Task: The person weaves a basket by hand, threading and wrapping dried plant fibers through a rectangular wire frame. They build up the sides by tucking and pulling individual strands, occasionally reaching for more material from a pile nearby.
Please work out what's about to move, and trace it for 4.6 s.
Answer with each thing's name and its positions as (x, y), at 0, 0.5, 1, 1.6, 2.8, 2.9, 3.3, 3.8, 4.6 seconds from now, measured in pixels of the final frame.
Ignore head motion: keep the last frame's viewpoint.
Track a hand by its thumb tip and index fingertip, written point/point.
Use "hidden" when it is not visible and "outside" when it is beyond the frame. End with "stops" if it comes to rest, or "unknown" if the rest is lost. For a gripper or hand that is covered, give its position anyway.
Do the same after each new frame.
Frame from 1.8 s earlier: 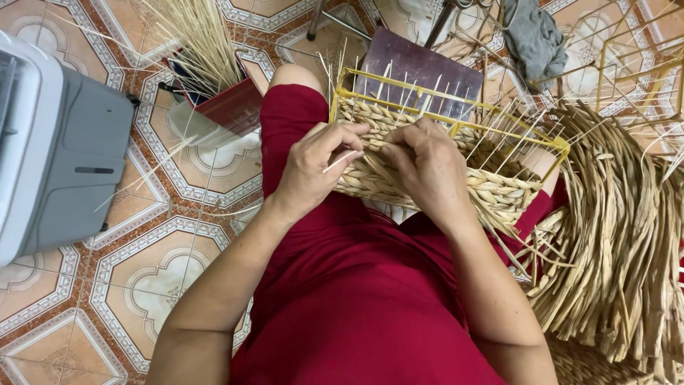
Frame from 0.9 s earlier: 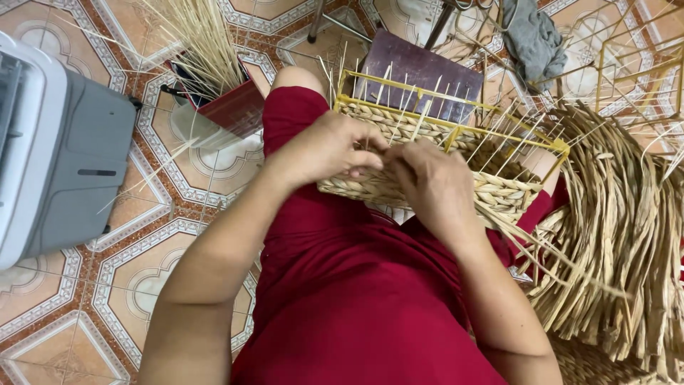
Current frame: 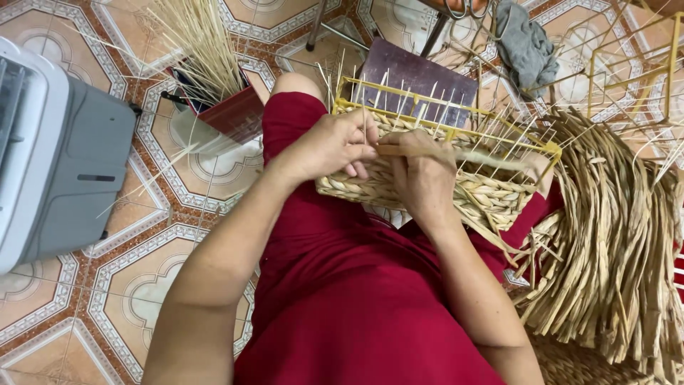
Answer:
dried fiber weaving strand: (460, 155) (432, 129) (475, 136) (462, 213) (502, 118) (513, 106) (531, 200) (480, 182) (494, 145)
left hand: (375, 149)/(378, 144) (370, 150)/(378, 143) (388, 155)/(397, 151) (392, 141)/(374, 159) (390, 157)/(386, 152) (389, 156)/(387, 151) (399, 147)/(398, 150) (398, 130)/(398, 134) (411, 161)/(406, 151)
right hand: (389, 148)/(388, 143) (427, 134)/(422, 133) (431, 155)/(438, 146) (478, 219)/(481, 214) (423, 159)/(426, 161) (416, 152)/(420, 136) (423, 176)/(423, 165) (462, 186)/(471, 179) (440, 165)/(443, 158)

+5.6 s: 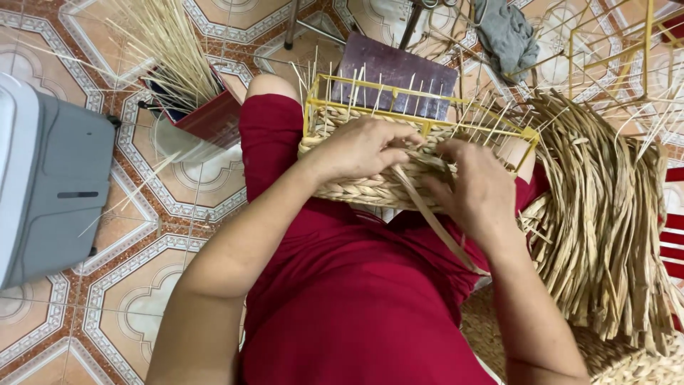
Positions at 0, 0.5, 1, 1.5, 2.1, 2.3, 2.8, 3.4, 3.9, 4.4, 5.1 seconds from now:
dried fiber weaving strand: (438, 225) (436, 217) (483, 165) (396, 61) (361, 67) (346, 83) (349, 83) (415, 127) (448, 161) (479, 168) (490, 196)
left hand: (410, 158)/(419, 152) (399, 130)/(395, 134) (416, 177)/(410, 162) (412, 150)/(407, 143) (415, 147)/(412, 146) (415, 147)/(408, 146) (287, 121)/(287, 108) (318, 138)/(315, 136) (312, 136)/(311, 135) (320, 139)/(315, 138) (419, 183)/(444, 159)
right hand: (426, 173)/(448, 142) (449, 176)/(447, 174) (458, 159)/(464, 158) (444, 150)/(439, 134) (463, 141)/(456, 133) (463, 174)/(458, 152) (460, 166)/(455, 159) (462, 193)/(457, 190) (484, 208)/(476, 206) (510, 203)/(502, 204) (443, 208)/(454, 201)

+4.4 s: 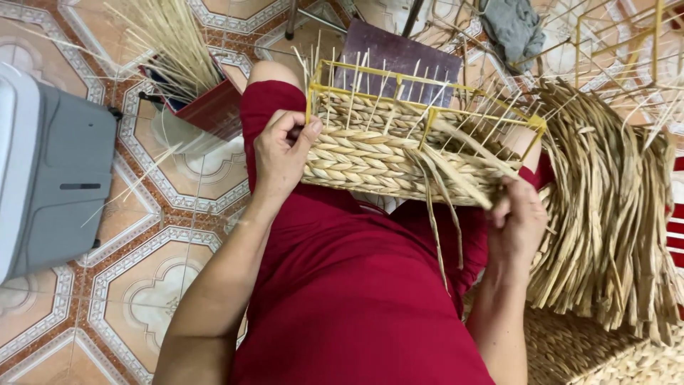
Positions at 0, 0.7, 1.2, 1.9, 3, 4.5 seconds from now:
dried fiber weaving strand: (481, 152) (492, 177) (510, 132) (485, 151) (509, 136) (507, 171)
left hand: (320, 123)/(315, 123) (421, 165)/(446, 140) (424, 142)/(424, 144) (449, 139)/(461, 133) (445, 143)/(441, 142) (462, 145)/(474, 114)
right hand: (513, 186)/(505, 187) (445, 192)/(456, 185) (456, 149)/(458, 144) (478, 158)/(497, 135) (480, 152)/(479, 149) (474, 194)/(485, 189)

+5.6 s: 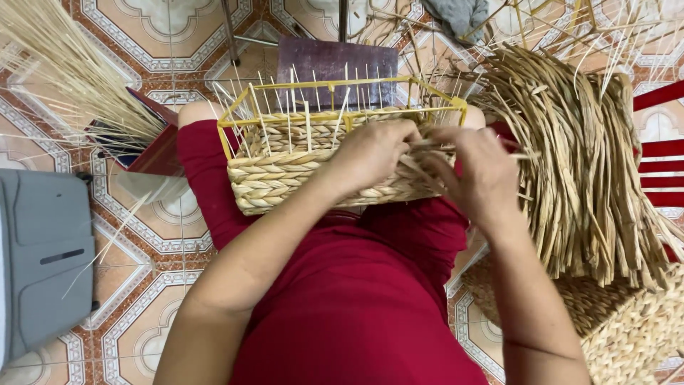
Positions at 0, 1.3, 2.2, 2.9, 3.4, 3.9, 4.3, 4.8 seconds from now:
dried fiber weaving strand: (460, 150) (485, 116) (460, 146) (465, 152) (485, 129) (482, 127) (468, 145) (472, 142)
left hand: (408, 144)/(410, 142) (420, 147)/(413, 146) (436, 139)/(434, 142) (435, 128)/(430, 129) (442, 142)/(430, 142) (439, 136)/(438, 130) (447, 138)/(450, 137) (360, 158)/(372, 148)
right hand: (422, 159)/(428, 146) (445, 157)/(444, 150) (467, 150)/(472, 136) (431, 188)/(454, 160) (471, 144)/(476, 139) (455, 145)/(455, 142) (463, 151)/(477, 142) (538, 168)/(538, 159)

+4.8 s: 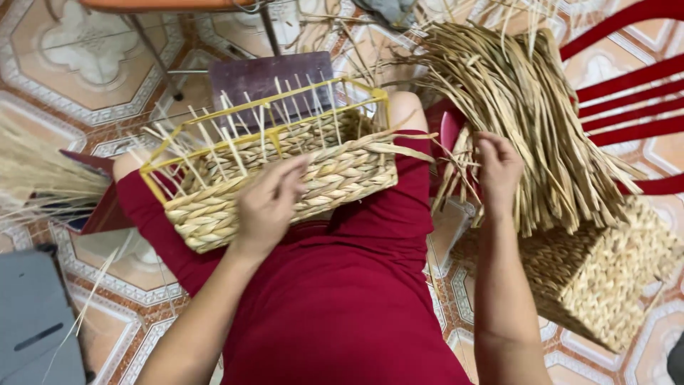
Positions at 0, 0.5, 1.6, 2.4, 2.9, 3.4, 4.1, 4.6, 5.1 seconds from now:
dried fiber weaving strand: (401, 137) (401, 137) (401, 137) (401, 137) hidden hidden (409, 133) (351, 61) (323, 79)
long flat dried fiber strand: hidden (526, 148) (505, 169) (485, 194) (494, 161) (495, 166) (483, 160) (497, 142) (489, 180)
left hand: (299, 173)/(308, 161) (263, 182)/(269, 170) (388, 180)/(397, 166) (371, 188)/(370, 178) (375, 142)/(370, 131) (371, 154)/(368, 149) (375, 133)/(367, 130) (385, 156)/(375, 151) (383, 129)/(378, 123)
right hand: (482, 141)/(479, 133) (528, 164)/(537, 155) (491, 179)/(498, 172) (402, 194)/(407, 170) (399, 140)/(400, 124) (389, 140)/(385, 121) (404, 172)/(414, 164) (383, 131)/(377, 123) (388, 113)/(378, 99)

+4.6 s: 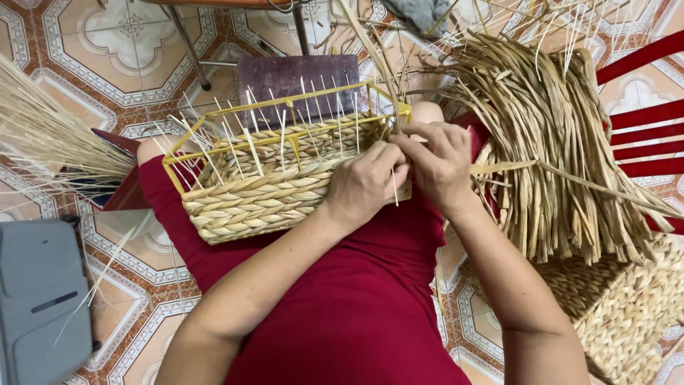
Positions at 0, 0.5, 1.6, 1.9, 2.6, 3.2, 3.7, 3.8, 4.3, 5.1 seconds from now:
woven basket with yellow wire frame: (292, 161) (291, 161) (289, 160) (290, 160) (293, 162) (326, 149) (309, 192) (305, 190) (296, 186) (290, 193)
dried fiber weaving strand: (379, 70) (349, 84) (473, 127) (454, 128) hidden hidden hidden hidden hidden hidden
long flat dried fiber strand: (524, 165) (511, 202) (447, 230) (450, 231) (491, 188) (382, 114) (364, 202) (362, 205) (439, 311) (356, 189)
left hand: (405, 167)/(395, 161) (405, 139)/(401, 132) (387, 149)/(403, 128) (395, 144)/(408, 127) (423, 132)/(414, 118) (295, 142)/(277, 141) (252, 233)/(247, 211) (250, 231)/(239, 212) (235, 234)/(229, 226) (250, 222)/(248, 215)
right hand: (405, 142)/(400, 133) (412, 123)/(403, 108) (510, 116)/(503, 118) (434, 157)/(426, 141) (416, 138)/(410, 130) (460, 147)/(460, 118) (398, 192)/(411, 148) (399, 196)/(416, 150) (381, 236)/(364, 230) (271, 274)/(262, 273)

